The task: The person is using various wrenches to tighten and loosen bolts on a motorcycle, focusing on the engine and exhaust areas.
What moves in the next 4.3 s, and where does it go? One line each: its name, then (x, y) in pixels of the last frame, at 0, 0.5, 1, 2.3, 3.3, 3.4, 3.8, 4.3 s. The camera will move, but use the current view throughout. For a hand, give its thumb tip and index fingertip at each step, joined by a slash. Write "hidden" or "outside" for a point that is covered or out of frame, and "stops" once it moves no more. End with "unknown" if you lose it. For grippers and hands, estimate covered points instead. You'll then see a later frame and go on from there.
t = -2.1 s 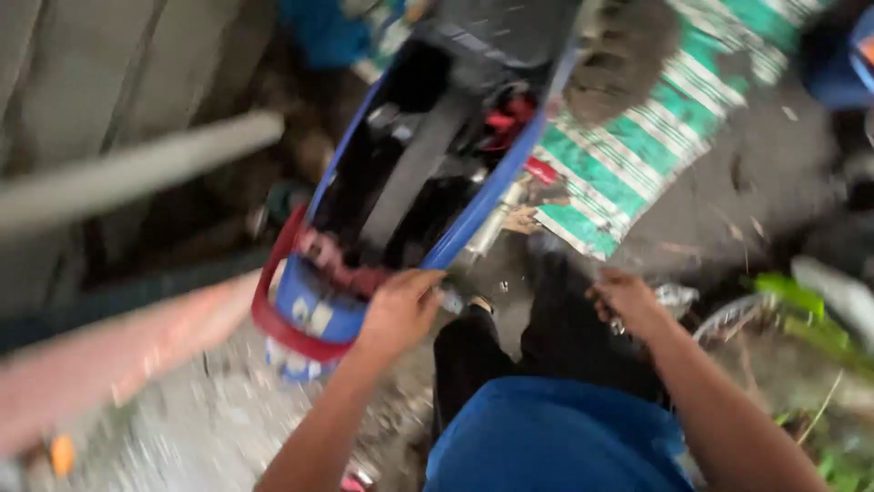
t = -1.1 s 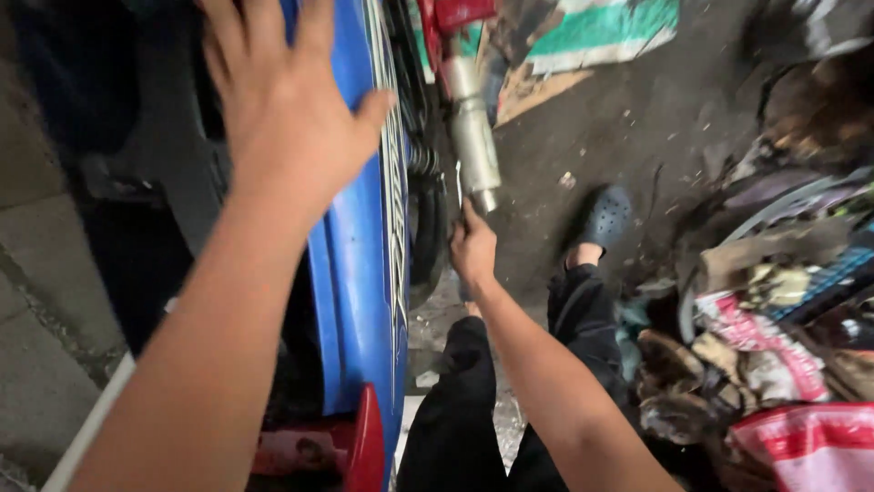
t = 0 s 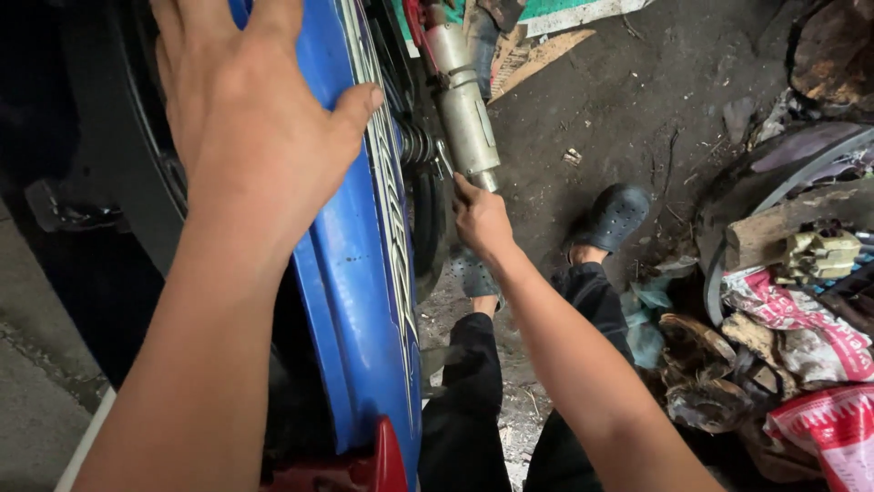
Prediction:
silver combination wrench: (449, 169) (434, 122) (437, 121) (503, 151) (458, 180) (450, 175) (446, 173) (445, 170)
left hand: (373, 86)/outside (368, 85)/outside (367, 105)/outside (367, 105)/(328, 11) stops
right hand: (460, 199)/(455, 173) (419, 113)/(428, 123) (415, 38)/(434, 58) (501, 165)/(479, 160) (462, 188)/(457, 168) (458, 182)/(451, 163) (449, 183)/(445, 159) (463, 195)/(448, 157)

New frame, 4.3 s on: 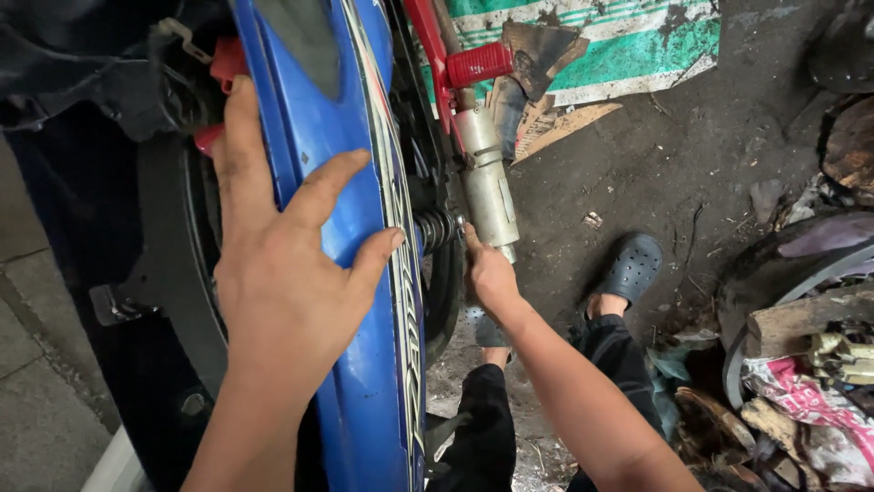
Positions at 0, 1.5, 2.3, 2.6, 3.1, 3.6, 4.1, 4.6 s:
silver combination wrench: (464, 235) (468, 205) (527, 280) (506, 304) (495, 254) (470, 245) stops
left hand: (388, 234)/(366, 163) (397, 242)/(377, 170) (395, 239)/(375, 178) (393, 238)/(374, 178) (389, 238)/(372, 175) (388, 239)/(369, 178) stops
right hand: (481, 262)/(469, 223) (466, 165)/(471, 168) (519, 284)/(494, 256) (527, 286)/(487, 288) (492, 272)/(493, 254) (472, 270)/(476, 247) (473, 271)/(472, 247) (482, 282)/(470, 246)

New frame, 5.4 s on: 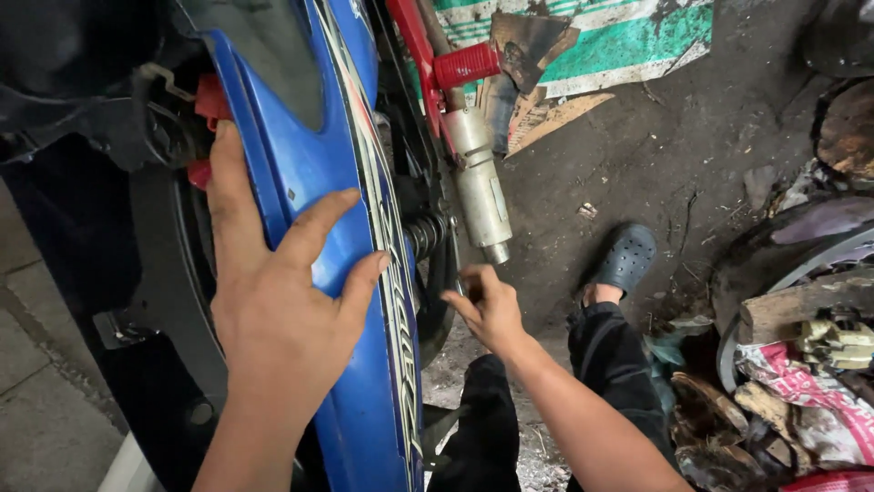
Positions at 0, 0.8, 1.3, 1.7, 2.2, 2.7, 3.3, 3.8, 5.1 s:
silver combination wrench: (456, 262) (450, 192) (450, 194) (448, 197) (488, 208) (487, 244) (455, 235) (455, 231) (461, 247)
right hand: (445, 297)/(465, 277) (427, 139)/(454, 131) (440, 184)/(466, 183) (451, 197)/(451, 196) (490, 212)/(477, 202) (485, 257)/(484, 242) (456, 252)/(456, 228) (463, 270)/(456, 230) (466, 297)/(472, 249)

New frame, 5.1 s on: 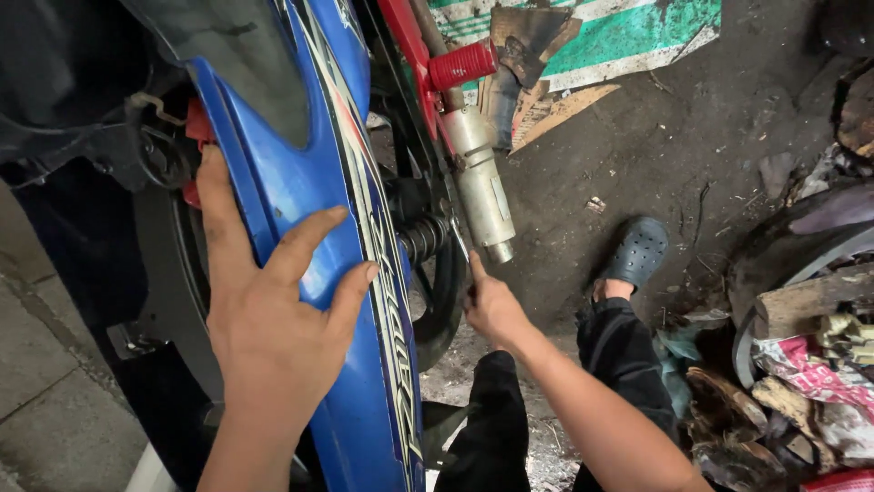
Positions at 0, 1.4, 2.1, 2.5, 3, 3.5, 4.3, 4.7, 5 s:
silver combination wrench: (463, 247) (446, 192) (452, 179) (493, 208) (484, 254) (458, 235) (463, 260) (458, 266) (456, 264)
left hand: (363, 264)/(344, 219) (362, 269)/(345, 227) (362, 267)/(340, 226) (363, 268)/(341, 224) (364, 267)/(339, 221) (361, 262)/(340, 218) (358, 259)/(340, 218) (341, 255)/(318, 205) (329, 256)/(305, 203)
right hand: (469, 297)/(474, 249) (421, 126)/(444, 120) (458, 188)/(453, 185) (491, 211)/(474, 208) (479, 260)/(485, 248) (464, 255)/(462, 232) (462, 306)/(477, 274) (456, 281)/(463, 295) (454, 276)/(456, 287)

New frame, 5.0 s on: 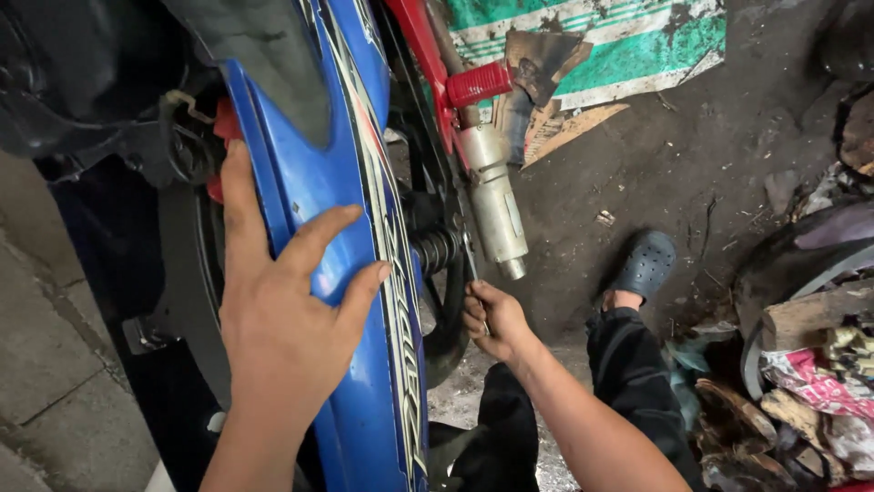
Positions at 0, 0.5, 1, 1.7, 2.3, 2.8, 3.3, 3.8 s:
silver combination wrench: (474, 273) (471, 270) (469, 266) (509, 269) (582, 361) outside outside outside
left hand: (378, 264)/(360, 217) (374, 256)/(358, 215) (374, 261)/(360, 224) (376, 263)/(354, 217) (374, 257)/(345, 215) (360, 370)/(309, 314) outside outside
right hand: (472, 285)/(474, 296) (467, 281)/(475, 289) (466, 279)/(476, 289) (498, 283)/(511, 307) (576, 384)/(590, 396) outside outside outside

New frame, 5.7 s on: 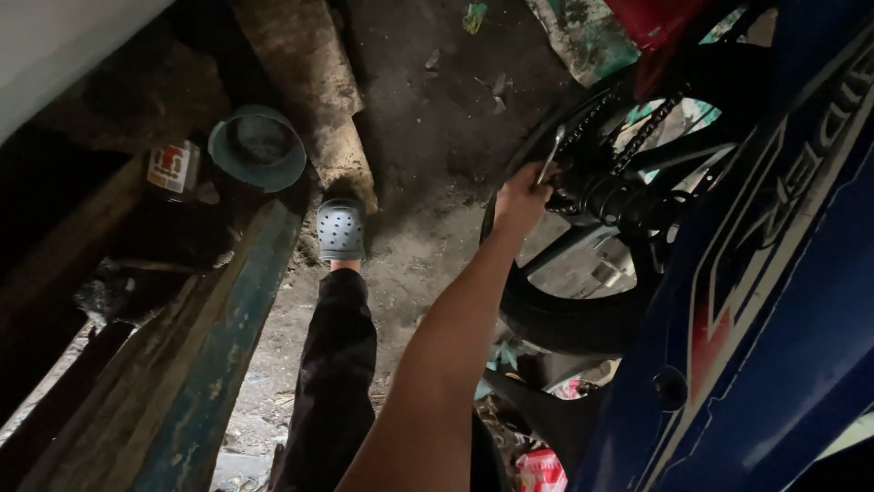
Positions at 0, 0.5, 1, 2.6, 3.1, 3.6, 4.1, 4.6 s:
silver combination wrench: (550, 157) (538, 191) (474, 187) hidden hidden hidden outside outside
left hand: (552, 187)/(551, 167) (523, 228)/(526, 194) (483, 220)/(479, 224) unknown

